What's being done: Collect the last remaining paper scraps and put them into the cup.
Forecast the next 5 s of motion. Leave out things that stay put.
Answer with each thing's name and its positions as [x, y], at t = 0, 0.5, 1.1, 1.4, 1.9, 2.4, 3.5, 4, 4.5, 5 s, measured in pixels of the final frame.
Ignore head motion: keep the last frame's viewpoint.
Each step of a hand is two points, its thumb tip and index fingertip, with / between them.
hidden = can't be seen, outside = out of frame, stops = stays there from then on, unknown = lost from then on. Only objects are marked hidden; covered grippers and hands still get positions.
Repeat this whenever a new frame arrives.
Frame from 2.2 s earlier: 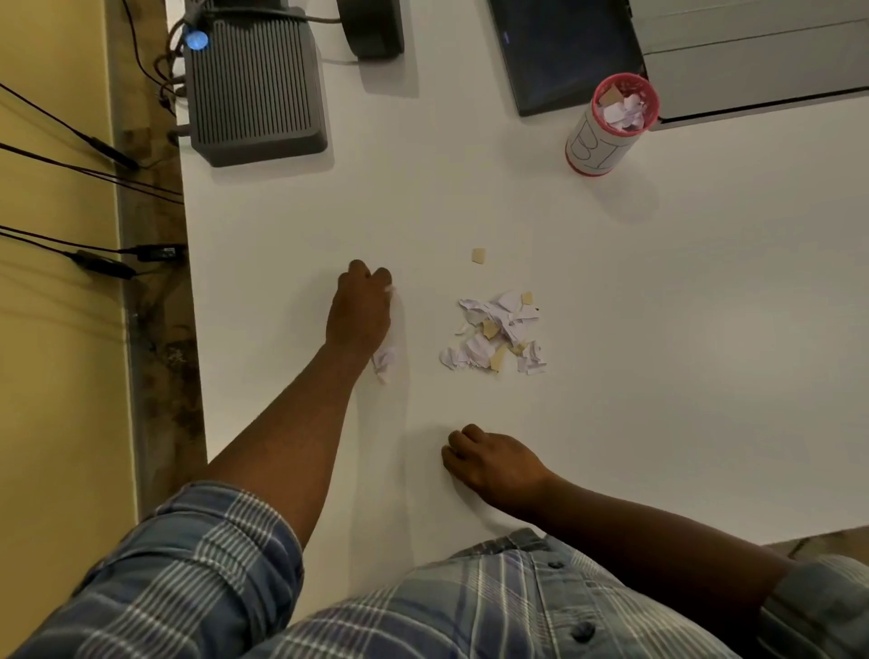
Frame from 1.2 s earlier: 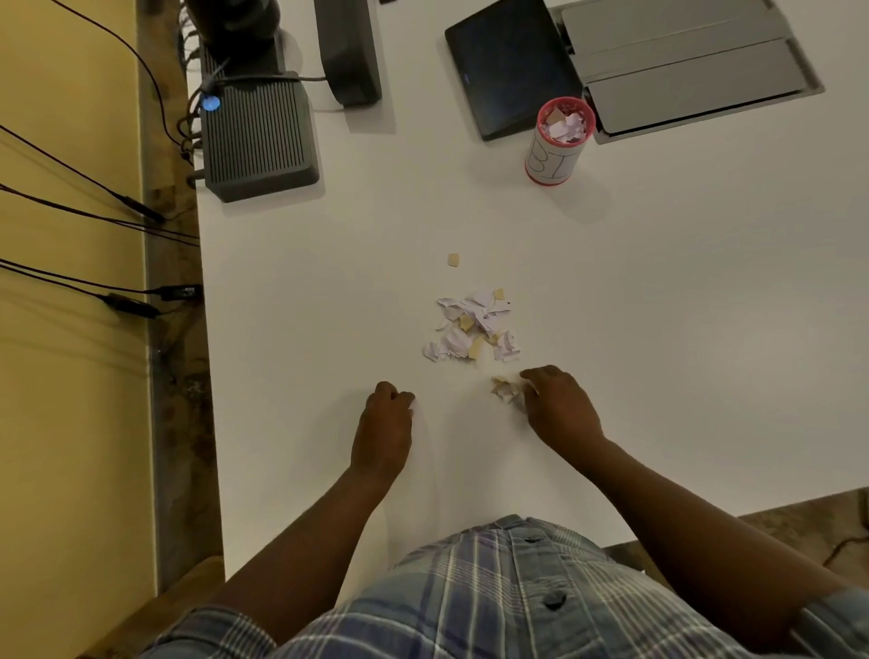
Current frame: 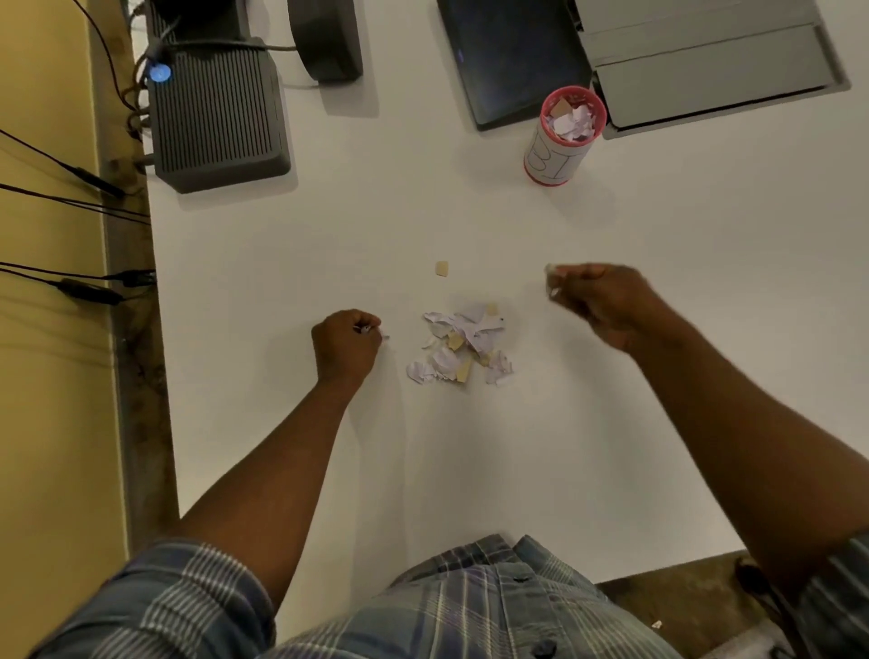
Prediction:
small bunch of white paper scraps: [372, 330] [379, 288] [383, 290] [405, 264] [571, 105] hidden hidden hidden hidden hidden
crumpled white paper scrap: [498, 367] [498, 367] [498, 367] [498, 367] [498, 367] [498, 367] [498, 367] [512, 361] [527, 355] [588, 119]
bunch of white paper with a tan strip: [444, 365] [444, 365] [444, 365] [444, 365] [444, 365] [444, 365] [454, 363] [435, 363] [412, 336] [424, 306]
left hand: [372, 332]/[377, 325] [382, 290]/[383, 281] [381, 289]/[386, 284] [408, 263]/[413, 255] [563, 106]/[571, 103] [585, 133]/[574, 119] [473, 372]/[447, 317] [436, 368]/[437, 365] [426, 340]/[421, 337] [436, 306]/[429, 305]
right hand: [555, 285]/[546, 276] [556, 108]/[578, 93] [567, 138]/[568, 108] [594, 88]/[596, 85] [560, 285]/[555, 276] [536, 328]/[528, 317] [484, 308]/[479, 306] [497, 386]/[491, 366] [537, 344]/[527, 344] [601, 102]/[595, 110]

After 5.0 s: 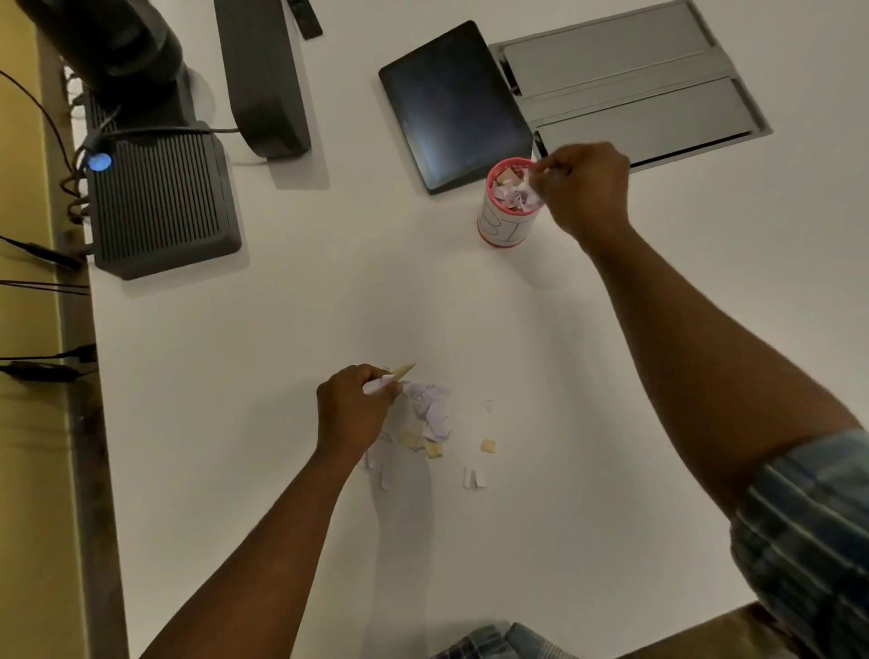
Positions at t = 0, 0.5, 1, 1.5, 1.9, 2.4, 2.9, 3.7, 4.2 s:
bunch of white paper with a tan strip: [387, 380] [385, 371] [473, 217] hidden hidden hidden hidden hidden hidden
large crumpled white paper scrap: [433, 410] [433, 410] [433, 410] [433, 410] [433, 410] [433, 410] [433, 410] [440, 418] [448, 447]
left hand: [399, 381]/[392, 379] [397, 371]/[389, 369] [483, 226]/[478, 228] [524, 192]/[518, 174] [518, 198]/[517, 181] [440, 302]/[438, 276] [408, 492]/[369, 425] [436, 455]/[411, 432] [399, 472]/[405, 473]
right hand: [540, 173]/[536, 179] [498, 191]/[514, 171] [567, 157]/[559, 160] [540, 333]/[532, 325] [516, 361]/[508, 350] [477, 435]/[488, 396] [465, 488]/[495, 422] [431, 442]/[455, 407] [463, 455]/[462, 453]

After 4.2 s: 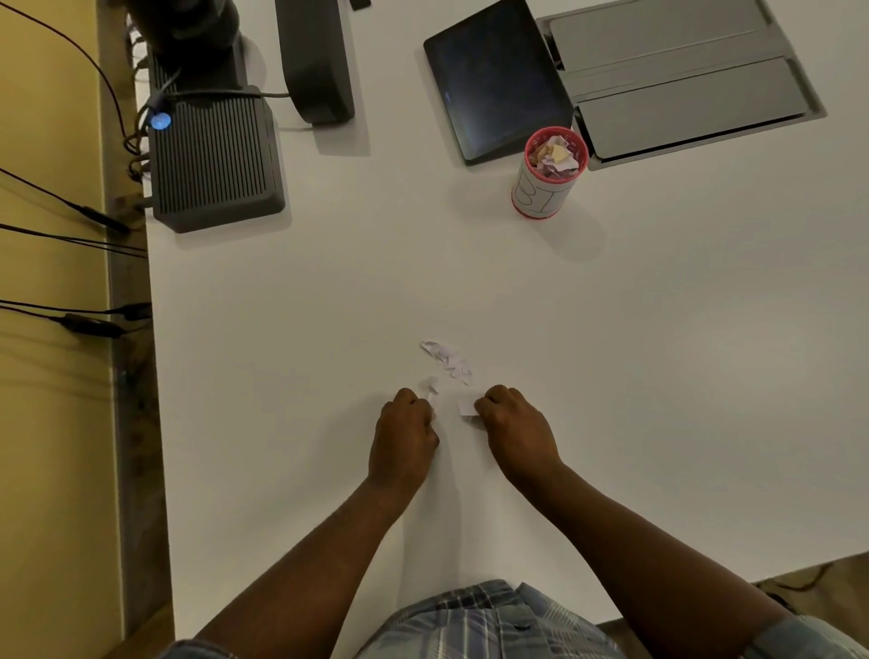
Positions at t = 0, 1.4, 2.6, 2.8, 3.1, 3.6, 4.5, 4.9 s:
twisted white paper strip: [445, 360] [445, 360] [445, 360] [445, 360] [445, 360] [428, 365] [431, 406] hidden
left hand: [422, 425]/[427, 426] [448, 383]/[445, 379] [572, 157]/[561, 150] [578, 152]/[577, 132] [470, 259]/[479, 236] [431, 383]/[436, 359] [416, 412]/[420, 408] [433, 396]/[439, 403]
right hand: [484, 414]/[483, 413] [541, 152]/[542, 156] [547, 341]/[541, 324] [525, 361]/[528, 335] [479, 399]/[502, 350] [436, 391]/[443, 361] [492, 393]/[486, 394] [456, 412]/[445, 375]

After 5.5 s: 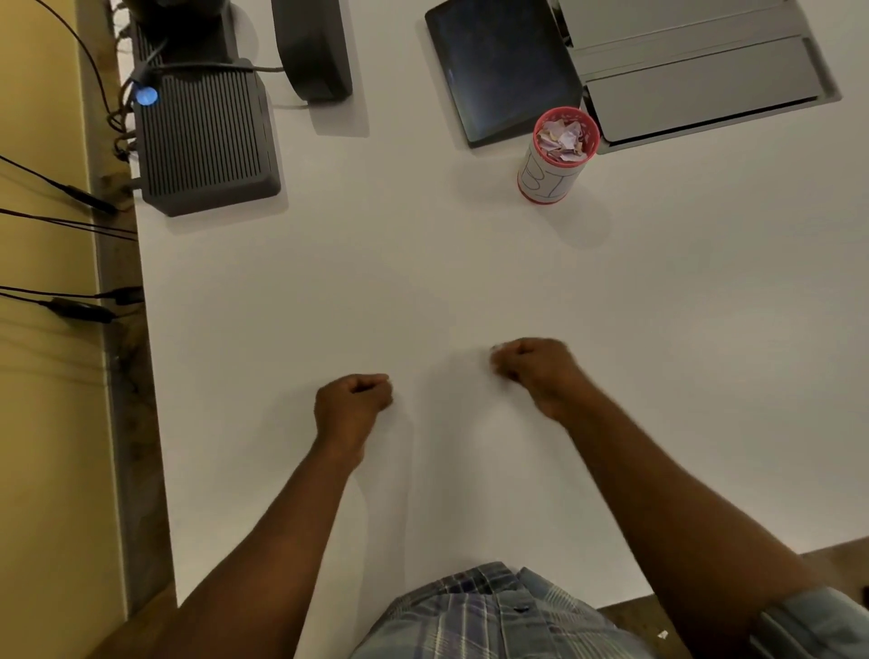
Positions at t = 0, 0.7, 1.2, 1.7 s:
left hand: [390, 389]/[387, 380] [531, 135]/[535, 135] unknown
right hand: [493, 361]/[494, 359] [598, 111]/[592, 123] unknown

